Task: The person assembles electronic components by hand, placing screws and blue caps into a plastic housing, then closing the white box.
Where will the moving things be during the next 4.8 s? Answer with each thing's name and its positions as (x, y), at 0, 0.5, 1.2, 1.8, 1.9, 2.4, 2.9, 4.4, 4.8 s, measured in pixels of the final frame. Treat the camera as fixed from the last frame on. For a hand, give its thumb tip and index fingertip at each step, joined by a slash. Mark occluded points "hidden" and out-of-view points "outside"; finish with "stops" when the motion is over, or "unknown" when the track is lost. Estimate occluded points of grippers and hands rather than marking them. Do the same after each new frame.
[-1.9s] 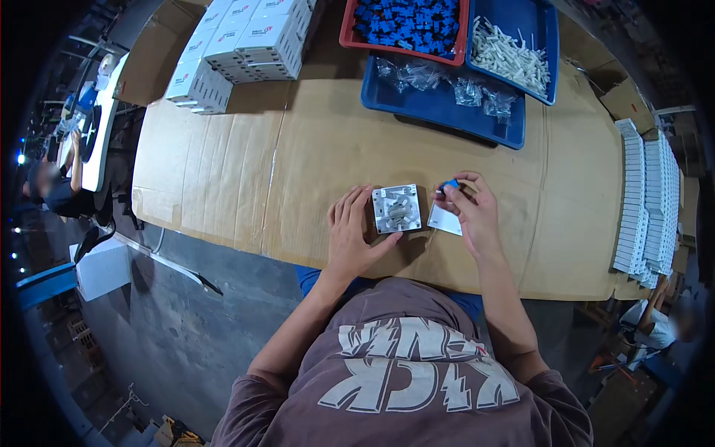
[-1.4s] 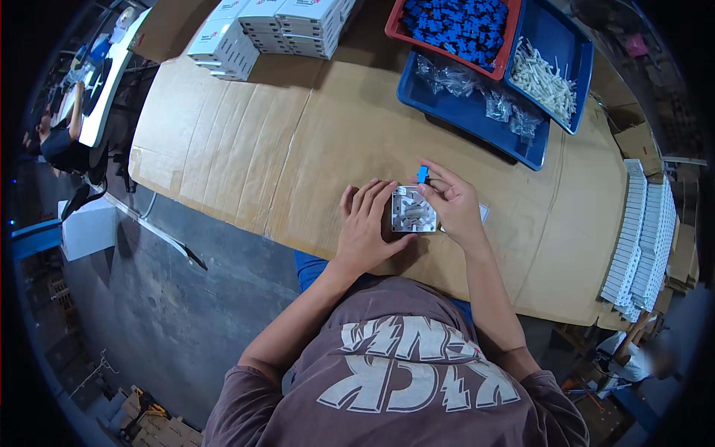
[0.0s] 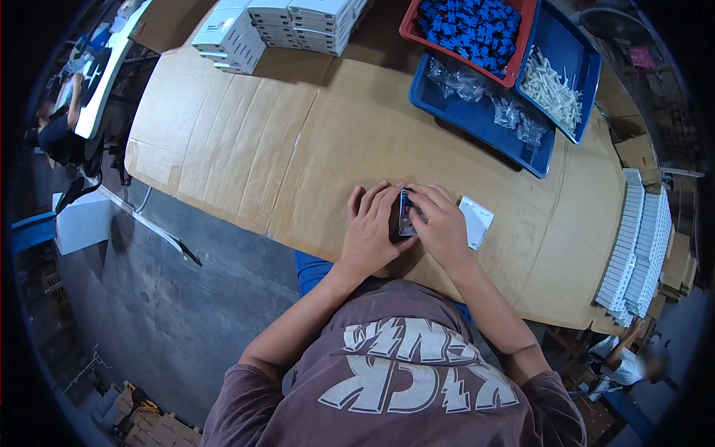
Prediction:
white square plastic housing base: (408, 217) (416, 196) (408, 211) (394, 255) (401, 257) (450, 259) (459, 270) (448, 249) (440, 251)
small blue connector cap: (403, 196) (418, 175) (416, 184) (421, 273) (428, 275) (468, 278) (478, 289) (468, 263) (463, 262)
white square lid with logo: (474, 222) (480, 229) (485, 241) (512, 298) (518, 310) (547, 339) (504, 335) (478, 292) (459, 289)
left hand: (413, 237)/(401, 187) (408, 227)/(390, 181) (400, 241)/(380, 188) (347, 230)/(418, 216) (353, 231)/(424, 220) (421, 221)/(479, 235) (431, 236)/(476, 242) (425, 215)/(465, 222) (419, 219)/(458, 220)
right hand: (412, 213)/(410, 198) (467, 225)/(473, 204) (491, 229)/(497, 218) (515, 262)/(507, 216) (534, 269)/(504, 214) (568, 274)/(525, 219) (496, 279)/(481, 230) (467, 252)/(443, 221) (449, 246)/(432, 220)

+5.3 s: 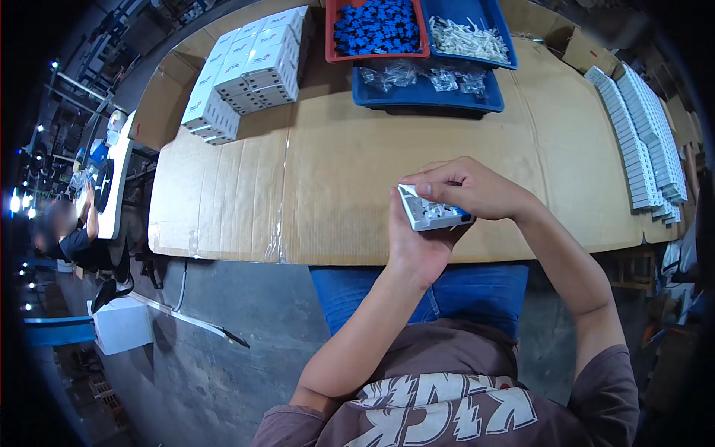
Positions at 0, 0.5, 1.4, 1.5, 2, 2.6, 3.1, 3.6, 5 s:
white square plastic housing base: (432, 211) (431, 220) (442, 238) (444, 239) (437, 243) (433, 234) (422, 240) (431, 233) (437, 194)
small blue connector cap: (460, 212) (457, 219) (466, 240) (468, 241) (461, 242) (457, 233) hidden hidden hidden
white square lid with logo: (414, 189) (415, 198) (432, 222) (435, 222) (427, 225) (418, 214) (426, 226) (431, 219) (443, 211)
left hand: (400, 185)/(439, 174) (401, 191)/(437, 184) (413, 207)/(451, 204) (417, 208)/(455, 206) (413, 208)/(449, 206) (405, 205)/(441, 198) (393, 205)/(430, 197) (395, 188)/(433, 188) (439, 201)/(432, 178)
right hand: (420, 192)/(409, 189) (412, 196)/(419, 211) (428, 220)/(437, 236) (431, 221)/(435, 233) (424, 222)/(432, 236) (416, 211)/(426, 226) (418, 226)/(403, 211) (440, 222)/(417, 199) (463, 193)/(450, 189)

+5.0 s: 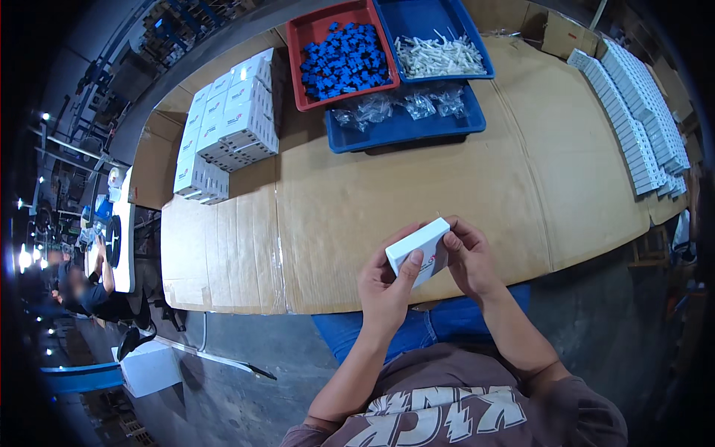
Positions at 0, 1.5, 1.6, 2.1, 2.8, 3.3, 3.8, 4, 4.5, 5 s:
white square plastic housing base: (417, 242) (418, 251) (418, 256) (421, 261) (416, 257) (415, 262) (415, 260) (423, 250) (420, 260) (412, 255)
white square lid with logo: (425, 259) (420, 265) (420, 269) (423, 273) (417, 267) (418, 273) (417, 270) (423, 262) (422, 270) (418, 268)
left hand: (418, 253)/(409, 227) (425, 272)/(412, 233) (429, 279)/(415, 243) (428, 284)/(415, 251) (421, 275)/(410, 244) (416, 282)/(408, 254) (417, 278)/(407, 250) (417, 272)/(403, 241) (422, 279)/(409, 255) (419, 271)/(402, 248)
right hand: (443, 237)/(431, 233) (442, 269)/(440, 233) (442, 274)/(439, 236) (437, 273)/(434, 244) (429, 271)/(431, 246) (430, 279)/(429, 251) (428, 271)/(430, 250) (437, 265)/(437, 238) (431, 279)/(431, 250) (433, 270)/(431, 246)

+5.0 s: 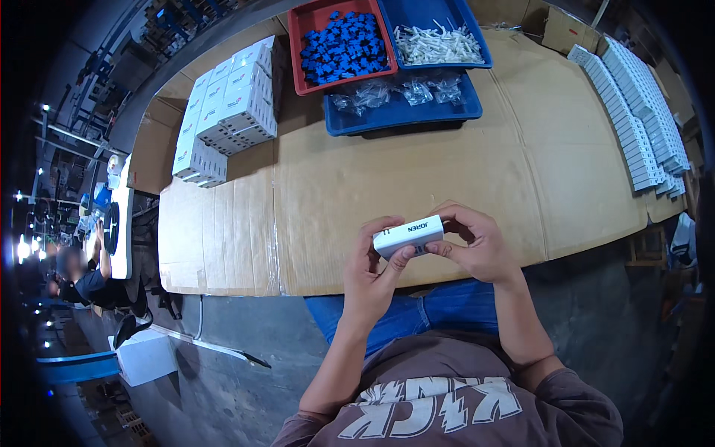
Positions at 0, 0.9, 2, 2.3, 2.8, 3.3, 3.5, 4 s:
white square plastic housing base: (408, 232) (410, 230) (393, 243) (403, 264) (408, 275) (428, 252) (452, 256) (574, 118)
white square lid with logo: (413, 246) hidden (398, 252) (410, 280) (410, 294) (437, 256) (462, 261) (577, 122)
left hand: (415, 249)/(397, 226) (403, 245)/(400, 228) (396, 256)/(380, 245) (401, 270)/(383, 262) (405, 277)/(386, 260) (405, 254)/(424, 258) (424, 255)/(440, 263) (432, 224)/(428, 216)
right hand: (429, 249)/(426, 224) (429, 234)/(424, 207) (428, 247)/(428, 200) (436, 260)/(440, 202) (451, 268)/(453, 212) (437, 266)/(440, 231) (459, 270)/(468, 230) (559, 134)/(582, 112)

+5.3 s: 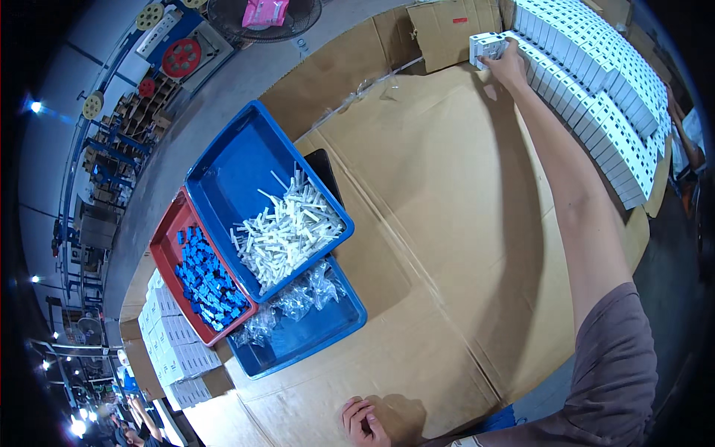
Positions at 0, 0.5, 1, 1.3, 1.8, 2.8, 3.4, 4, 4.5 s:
left hand: (372, 413)/(371, 407) (375, 412)/(371, 405) (380, 402)/(377, 398) (395, 414)/(391, 408) (293, 446)/(273, 433) outside/(266, 439) outside/(268, 439) outside/(270, 440) outside/(264, 440)
right hand: (480, 56)/(506, 40) (484, 80)/(494, 61) (442, 322)/(430, 315) (394, 390)/(387, 384) (260, 411)/(256, 403) (156, 269)/(154, 269) (157, 274)/(152, 268) (163, 279)/(153, 272) (157, 278)/(152, 270)

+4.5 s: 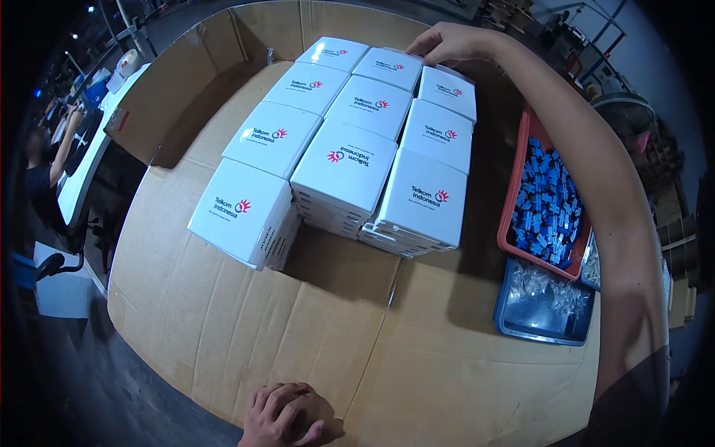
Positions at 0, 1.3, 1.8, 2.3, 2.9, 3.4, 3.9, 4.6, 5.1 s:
closed white square box with logo: (449, 89) hidden hidden (611, 443) (557, 445) (537, 446) outside outside outside
left hand: (316, 419)/(305, 398) (312, 407)/(302, 391) (393, 437)/(394, 426) (603, 446)/(617, 404) (549, 439)/(547, 423) (538, 436)/(531, 418) (521, 435)/(518, 412) (523, 439)/(523, 414) (519, 440)/(517, 412)
right hand: (423, 68)/(408, 53) (640, 94)/(623, 77) (628, 418)/(648, 398) (582, 445)/(605, 427) outside/(568, 422) outside/(546, 424) outside/(540, 430) outside/(542, 434) outside/(541, 436)

